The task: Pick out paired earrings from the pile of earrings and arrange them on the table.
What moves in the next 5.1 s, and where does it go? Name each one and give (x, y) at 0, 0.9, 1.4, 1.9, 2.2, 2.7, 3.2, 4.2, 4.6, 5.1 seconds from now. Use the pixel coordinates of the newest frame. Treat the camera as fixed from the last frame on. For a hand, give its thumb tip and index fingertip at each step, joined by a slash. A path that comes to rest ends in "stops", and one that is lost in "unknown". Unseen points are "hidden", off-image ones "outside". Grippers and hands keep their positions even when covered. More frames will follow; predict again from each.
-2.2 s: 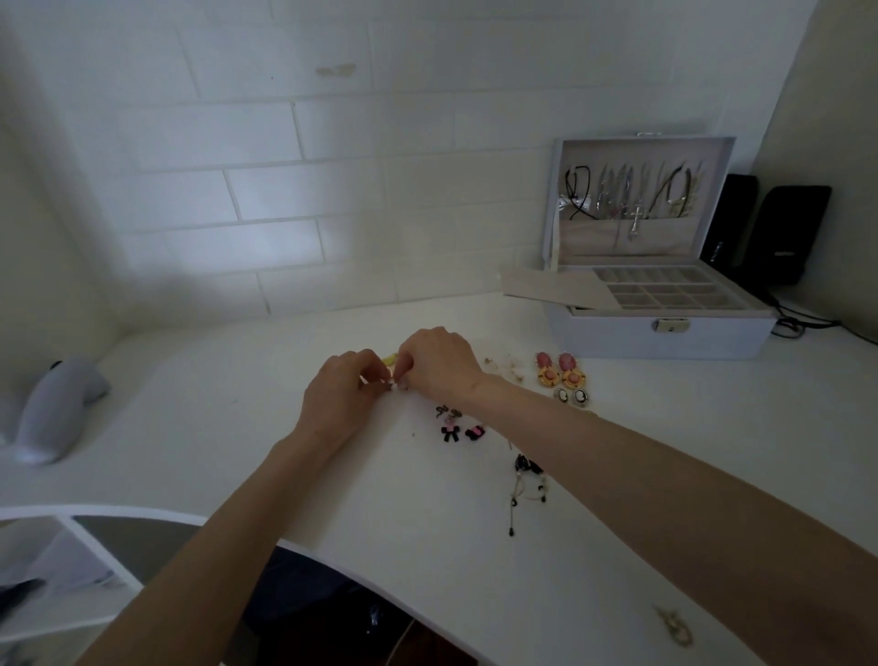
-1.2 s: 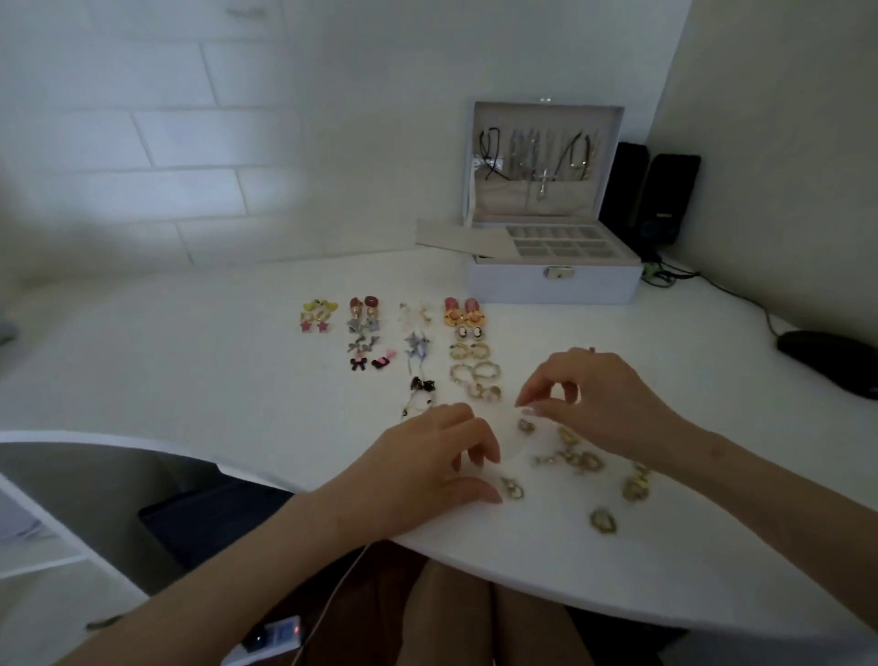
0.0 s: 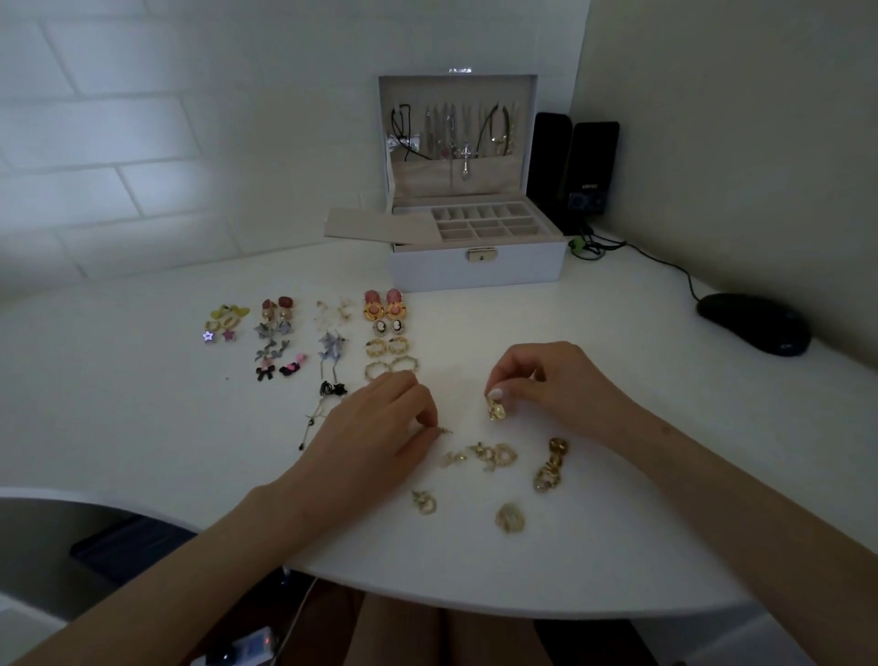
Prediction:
pale pink and gold earring: (497, 409) (527, 374) (509, 385) (488, 398) (441, 395) (229, 360) stops
pale pink and gold earring: (558, 448) hidden hidden (473, 400) (396, 397) (187, 362) (184, 368) (209, 359) stops
left hand: (435, 428)/(427, 433) (588, 439)/(568, 414) (545, 395)/(550, 392) (475, 390)/(473, 393) (401, 396)/(400, 386) (195, 355)/(191, 348) (185, 364)/(188, 357) (210, 355)/(212, 346) (194, 334)/(207, 326) (370, 412)/(369, 407)
right hand: (488, 391)/(488, 392) (519, 358)/(522, 361) (520, 359)/(518, 359) (485, 382)/(489, 381) (424, 380)/(425, 377) (225, 363)/(222, 342) (219, 351)/(212, 346) (224, 328)/(223, 329) (256, 327)/(256, 327) (404, 392)/(399, 389)

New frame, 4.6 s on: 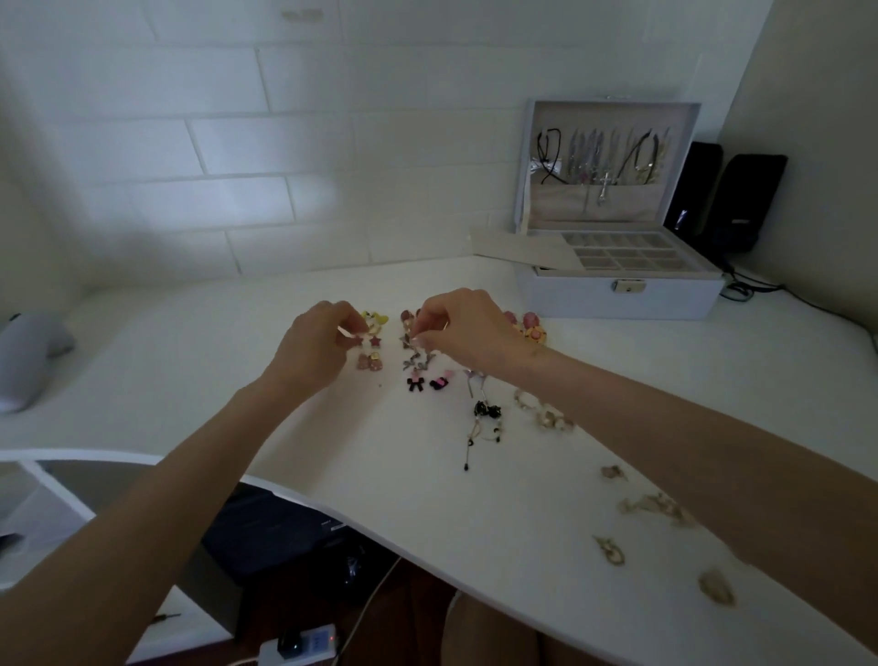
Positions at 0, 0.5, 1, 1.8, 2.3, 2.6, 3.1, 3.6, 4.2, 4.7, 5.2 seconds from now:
large pearl heart earring: (680, 514) (680, 514) (680, 514) (680, 514) (680, 514) (680, 514) (683, 506) (694, 454) (668, 450) (658, 448) (533, 459)
large pearl heart earring: (716, 588) (716, 588) (716, 588) (722, 589) (728, 554) (753, 555) (764, 569) (764, 569) (764, 569) (688, 521) (619, 479)
round gold jeweled earring: (746, 547) (746, 547) (750, 549) hidden hidden (789, 558) stops
left hand: (348, 337)/(360, 331) (545, 443)/(545, 437) (684, 508)/(671, 482) (673, 471)/(657, 462) (663, 488)/(661, 479) (667, 513)/(673, 480) (614, 448)/(632, 451) (702, 437)/(699, 446) (684, 436)/(674, 433) (660, 444)/(665, 437) (541, 443)/(553, 441)
right hand: (415, 339)/(413, 338) (577, 426)/(572, 423) (740, 561)/(732, 523) (735, 593)/(715, 550) (726, 548)/(709, 539) (736, 542)/(719, 519) (692, 509)/(708, 500) (705, 472)/(724, 461) (763, 612)/(728, 566) (711, 519)/(708, 509) (613, 476)/(611, 463)

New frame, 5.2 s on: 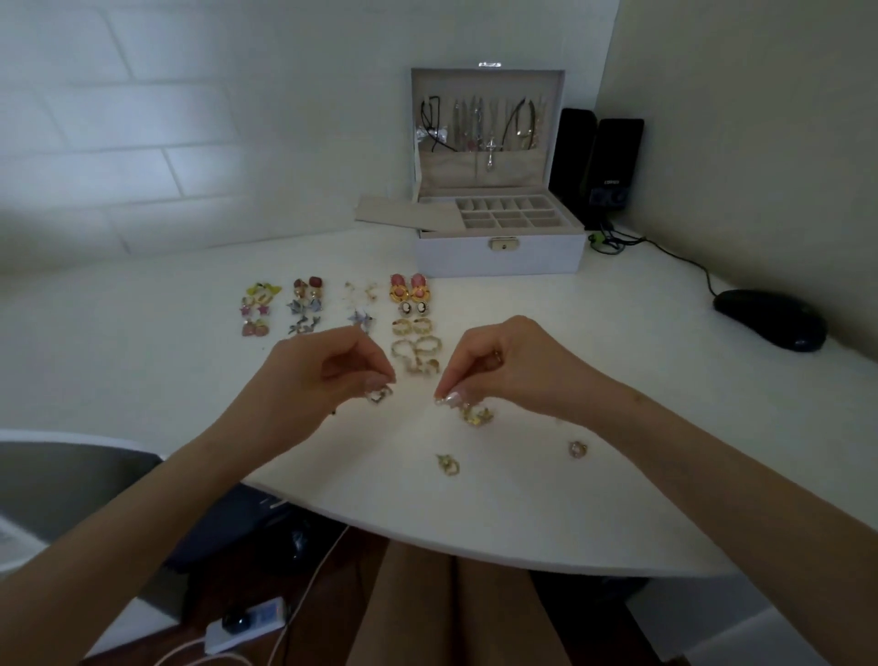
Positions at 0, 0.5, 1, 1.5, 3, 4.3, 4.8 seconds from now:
large pearl heart earring: (377, 394) (307, 440) (334, 420) (343, 416) stops
large pearl heart earring: (450, 402) (367, 417) stops
small gold heart drop earring: (477, 415) (477, 415) (477, 415) (477, 415) (514, 392) (527, 390) (558, 388)
small gold clip earring: hidden hidden hidden hidden (463, 395) (480, 399) (492, 403)
left hand: (383, 378)/(391, 375) (318, 421)/(323, 421) (338, 407)/(348, 406) (347, 388)/(351, 377) (461, 391)/(459, 391) (462, 379)/(499, 387) (486, 386)/(511, 395)
right hand: (447, 402)/(440, 389) (367, 409)/(350, 405) (371, 402)/(347, 384) (374, 390)/(354, 359) (510, 389)/(510, 389) (526, 384)/(526, 382) (561, 382)/(560, 381)

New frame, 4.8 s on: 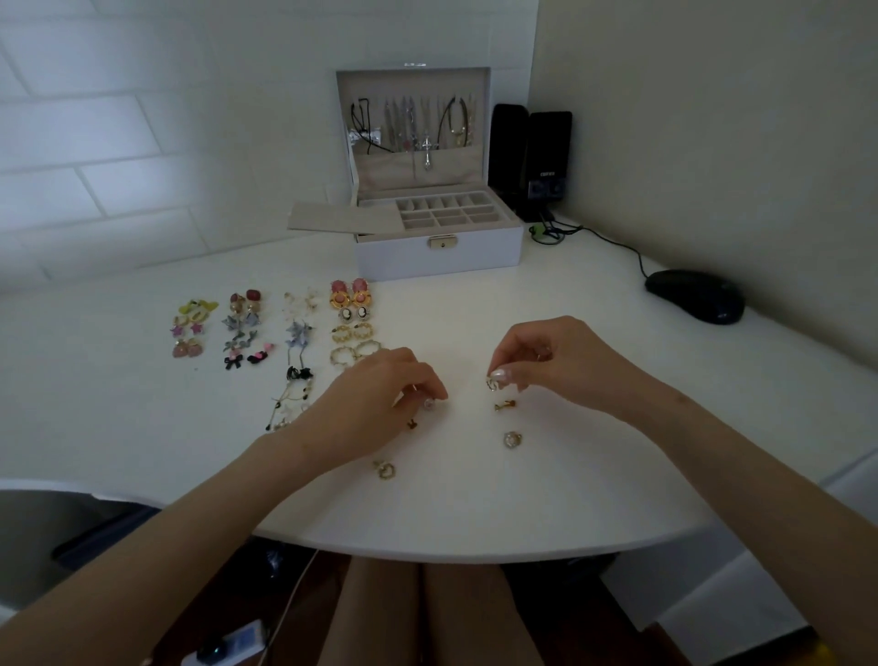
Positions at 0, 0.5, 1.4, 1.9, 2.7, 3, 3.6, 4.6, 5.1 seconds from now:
small gold heart drop earring: (384, 470) (384, 470) (378, 476) (375, 479) (222, 402) (187, 400) (174, 386) (177, 371) (167, 380)
small gold heart drop earring: (494, 382) (505, 375) (445, 397) (408, 401) (265, 393) (194, 399) (179, 389) (189, 385) (184, 379)
left hand: (424, 387)/(450, 393) (449, 368)/(452, 371) (391, 477)/(387, 459) (382, 479)/(371, 466) (212, 406)/(223, 397) (172, 405)/(177, 390) (165, 388)/(156, 386) (163, 372)/(181, 355) (151, 371)/(169, 361)
right hand: (495, 375)/(492, 375) (504, 369)/(502, 369) (443, 387)/(440, 387) (406, 394)/(405, 393) (260, 384)/(257, 385) (191, 392)/(188, 388) (182, 386)/(180, 381) (190, 380)/(187, 378) (192, 372)/(183, 373)

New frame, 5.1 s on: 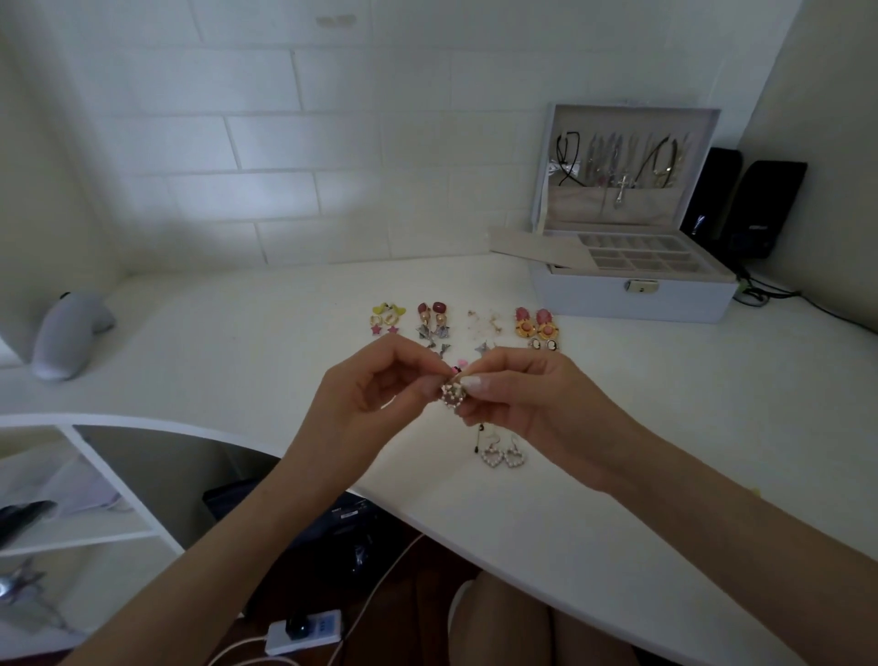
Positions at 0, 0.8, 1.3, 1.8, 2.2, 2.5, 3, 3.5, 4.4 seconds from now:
small gold heart drop earring: (447, 393) (456, 364) (453, 350) (420, 364) (417, 376) (417, 388) (402, 395) (408, 398) (420, 389)
small gold heart drop earring: (458, 394) (472, 369) (461, 363) (453, 387) (449, 391) (446, 394) (442, 399) (437, 404) (439, 411)
left hand: (445, 383)/(450, 374) (452, 367)/(462, 352) (450, 343)/(463, 340) (422, 348)/(421, 344) (425, 393)/(428, 371) (425, 393)/(430, 375) (405, 392)/(405, 369) (412, 395)/(420, 385) (417, 386)/(430, 372)
right hand: (471, 390)/(457, 388) (449, 378)/(459, 357) (470, 361)/(470, 363) (453, 380)/(441, 368) (449, 372)/(444, 360) (442, 382)/(436, 372) (435, 387)/(426, 376) (442, 404)/(427, 389) (426, 402)/(428, 394)

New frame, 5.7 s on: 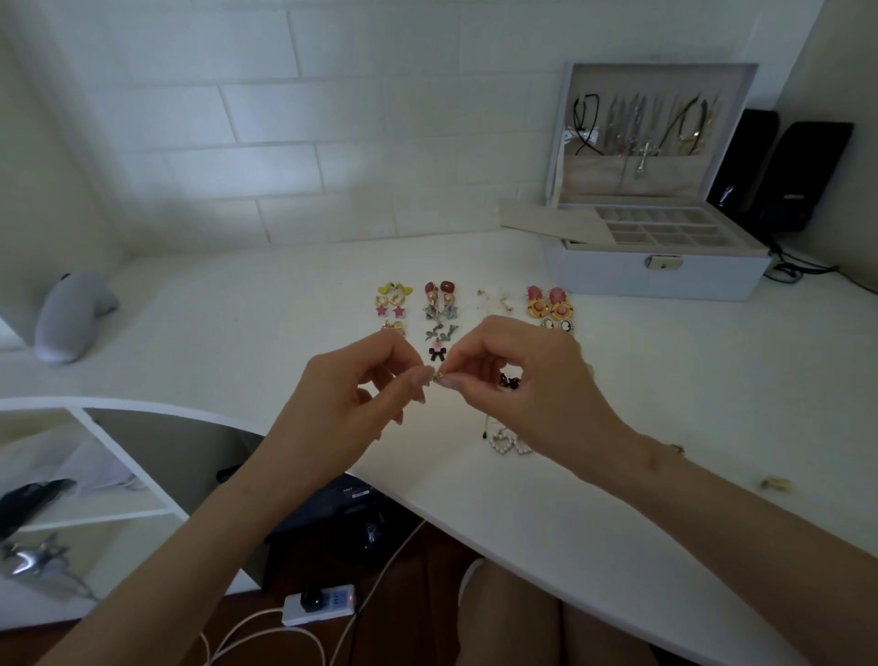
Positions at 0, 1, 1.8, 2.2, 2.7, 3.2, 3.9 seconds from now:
small gold heart drop earring: (436, 376) (442, 357) (446, 363) (442, 367) (438, 366) (436, 373) (438, 378)
left hand: (428, 368)/(425, 381) (433, 365)/(443, 346) (451, 385)/(443, 362) (440, 376)/(433, 355) (435, 363)/(435, 351) (449, 375)/(438, 359) (445, 383)/(438, 366)
right hand: (441, 380)/(447, 376) (452, 375)/(442, 375) (460, 359)/(463, 363) (465, 353)/(477, 376) (458, 357)/(458, 351) (460, 361)/(457, 350) (464, 355)/(463, 356)

